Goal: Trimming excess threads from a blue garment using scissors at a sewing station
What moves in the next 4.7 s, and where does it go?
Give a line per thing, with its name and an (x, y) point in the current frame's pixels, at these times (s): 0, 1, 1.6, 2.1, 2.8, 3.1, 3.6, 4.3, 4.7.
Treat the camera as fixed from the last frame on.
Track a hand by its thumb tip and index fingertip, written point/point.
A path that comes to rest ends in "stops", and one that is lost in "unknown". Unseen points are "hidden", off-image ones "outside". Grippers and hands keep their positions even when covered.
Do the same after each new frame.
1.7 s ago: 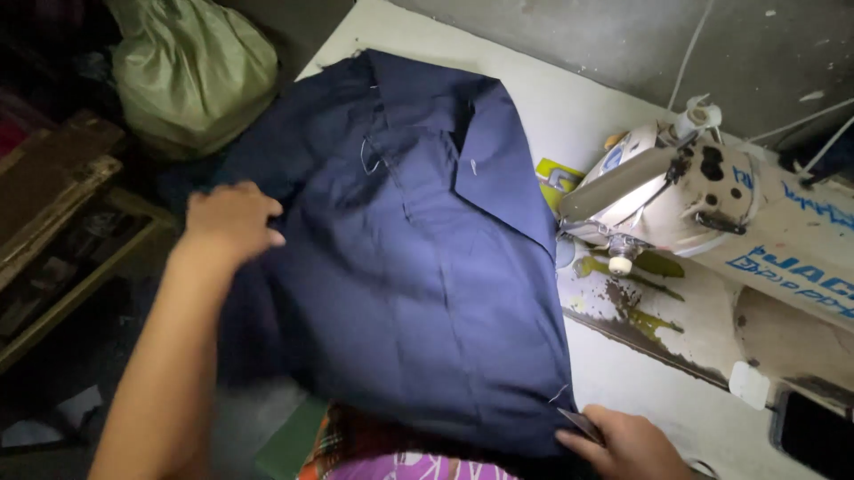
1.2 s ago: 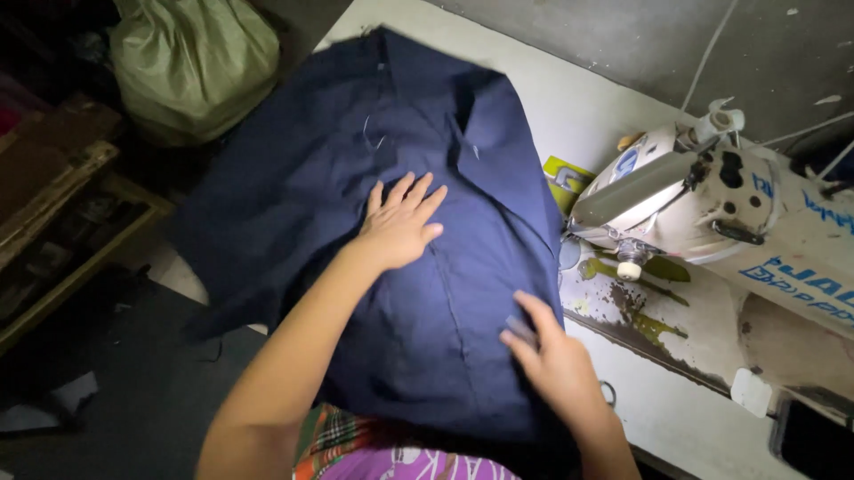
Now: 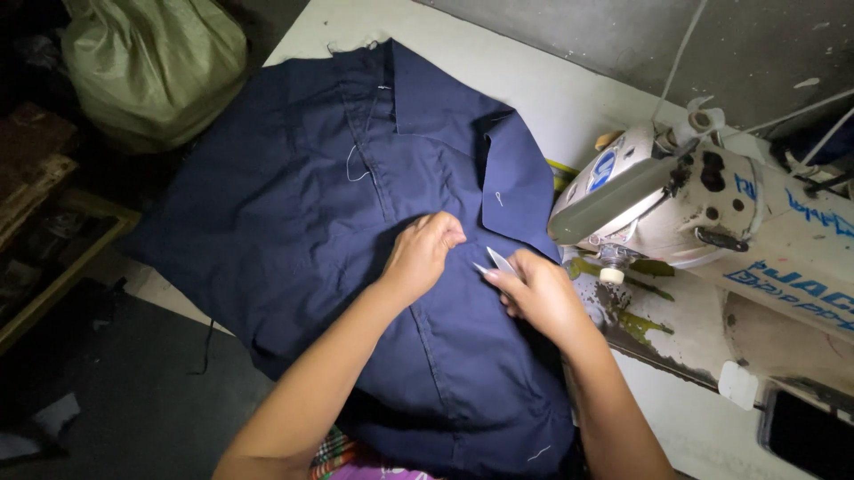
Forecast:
metal scissors: (514, 276) (507, 246) (405, 267) (448, 267) (400, 275) (445, 325) (461, 311) (448, 304) (390, 270)
left hand: (465, 231)/(458, 234) (450, 241)/(447, 241) (319, 261)/(321, 266) (327, 276)/(334, 264) (315, 263)/(315, 265) (311, 273)/(319, 261) (234, 218)/(250, 224) (270, 229)/(279, 237) (262, 235)/(271, 243)
right hand: (490, 274)/(501, 285) (488, 240)/(494, 259) (351, 294)/(373, 286) (430, 260)/(430, 265) (329, 286)/(355, 287) (380, 347)/(407, 352) (419, 320)/(442, 330) (407, 304)/(433, 322) (323, 285)/(352, 284)

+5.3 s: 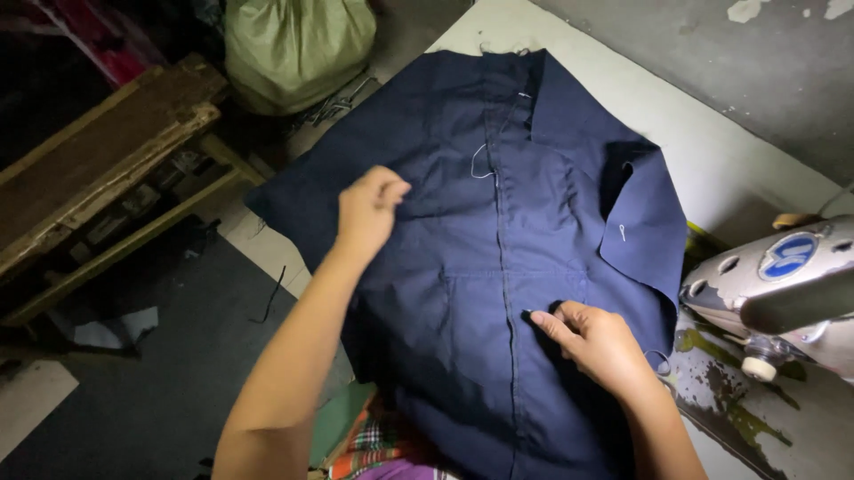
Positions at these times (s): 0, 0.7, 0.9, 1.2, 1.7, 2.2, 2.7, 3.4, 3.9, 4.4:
metal scissors: (580, 333) (611, 317) (617, 300) (611, 290) (599, 357) (613, 304) (609, 308) (600, 296) stops
left hand: (403, 188)/(407, 194) (538, 244)/(530, 245) (546, 234)/(540, 246) (553, 317)/(542, 325) (492, 400)/(514, 346) (416, 304)/(418, 310) (473, 351)/(471, 346) (455, 212)/(450, 205) (460, 240)/(457, 235) (470, 273)/(470, 263)
right hand: (534, 316)/(567, 344) (587, 314)/(598, 322) (585, 297)/(603, 306) (586, 272)/(598, 288) (568, 326)/(583, 348) (584, 275)/(592, 299) (588, 292)/(589, 312) (583, 282)/(583, 301) stops

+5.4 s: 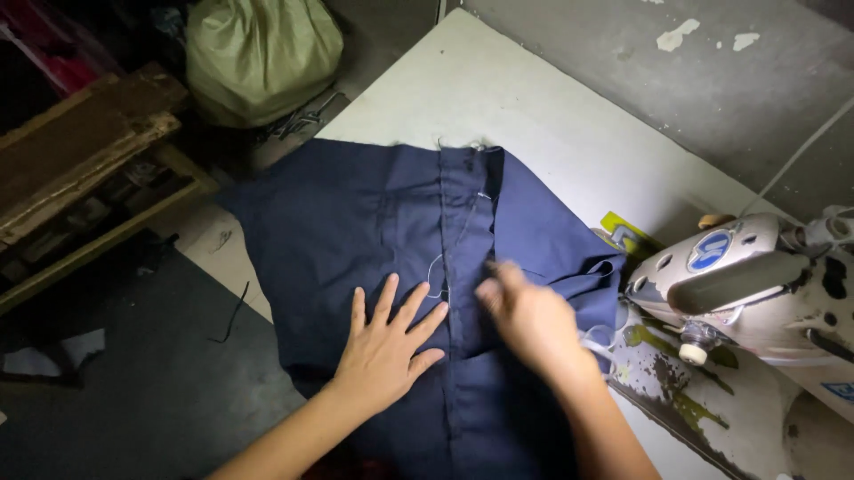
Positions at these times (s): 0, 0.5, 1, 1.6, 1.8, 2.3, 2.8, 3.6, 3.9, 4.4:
navy blue garment: (434, 320) (445, 304) (450, 290) (441, 281) (443, 278) stops
metal scissors: (547, 317) (548, 272) (566, 271) (566, 257) (566, 256) (553, 251) (549, 262) (554, 239) (543, 209) (539, 210)
left hand: (442, 354)/(444, 306) (522, 225)/(507, 197) (501, 170)/(504, 153) (524, 214)/(520, 205) (518, 167)/(518, 170) (493, 124)/(488, 126) (454, 98)/(453, 108) (513, 168)/(503, 172) (513, 166)/(508, 168) (465, 110)/(469, 123)
right hand: (491, 287)/(505, 276) (547, 241)/(555, 234) (576, 245)/(572, 244) (576, 221)/(568, 220) (574, 218)/(569, 220) (536, 223)/(535, 235) (526, 232)/(531, 242) (543, 210)/(536, 225) (511, 189)/(516, 199) (533, 186)/(528, 196)

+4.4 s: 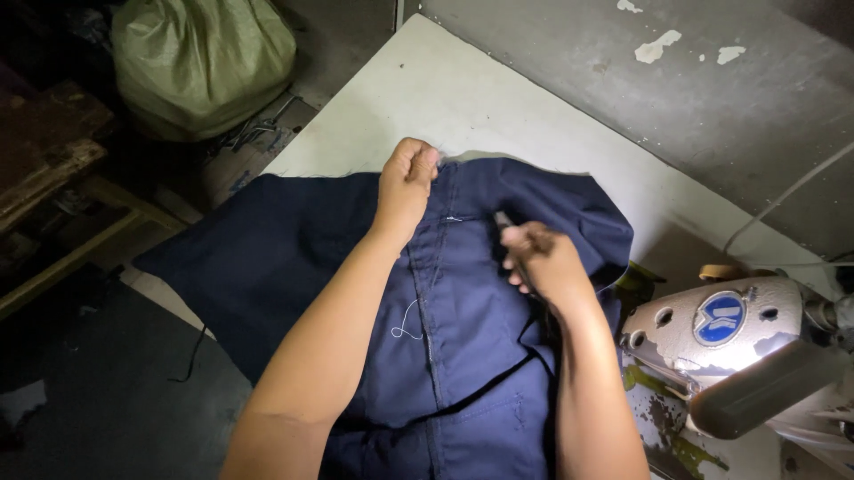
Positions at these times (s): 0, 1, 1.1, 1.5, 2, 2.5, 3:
metal scissors: (520, 260) (537, 257) (535, 256) (501, 243) (522, 265) (510, 249) (545, 262)
left hand: (429, 148)/(435, 163) (458, 215)/(450, 204) (452, 216)/(448, 210) (449, 196)/(444, 194) (473, 212)/(463, 213) (476, 204)/(467, 203) (487, 228)/(479, 228)
right hand: (512, 233)/(506, 243) (529, 227)/(528, 241) (525, 229)/(524, 241) (470, 228)/(478, 235) (500, 226)/(500, 238) (489, 218)/(493, 227) (544, 208)/(532, 221)

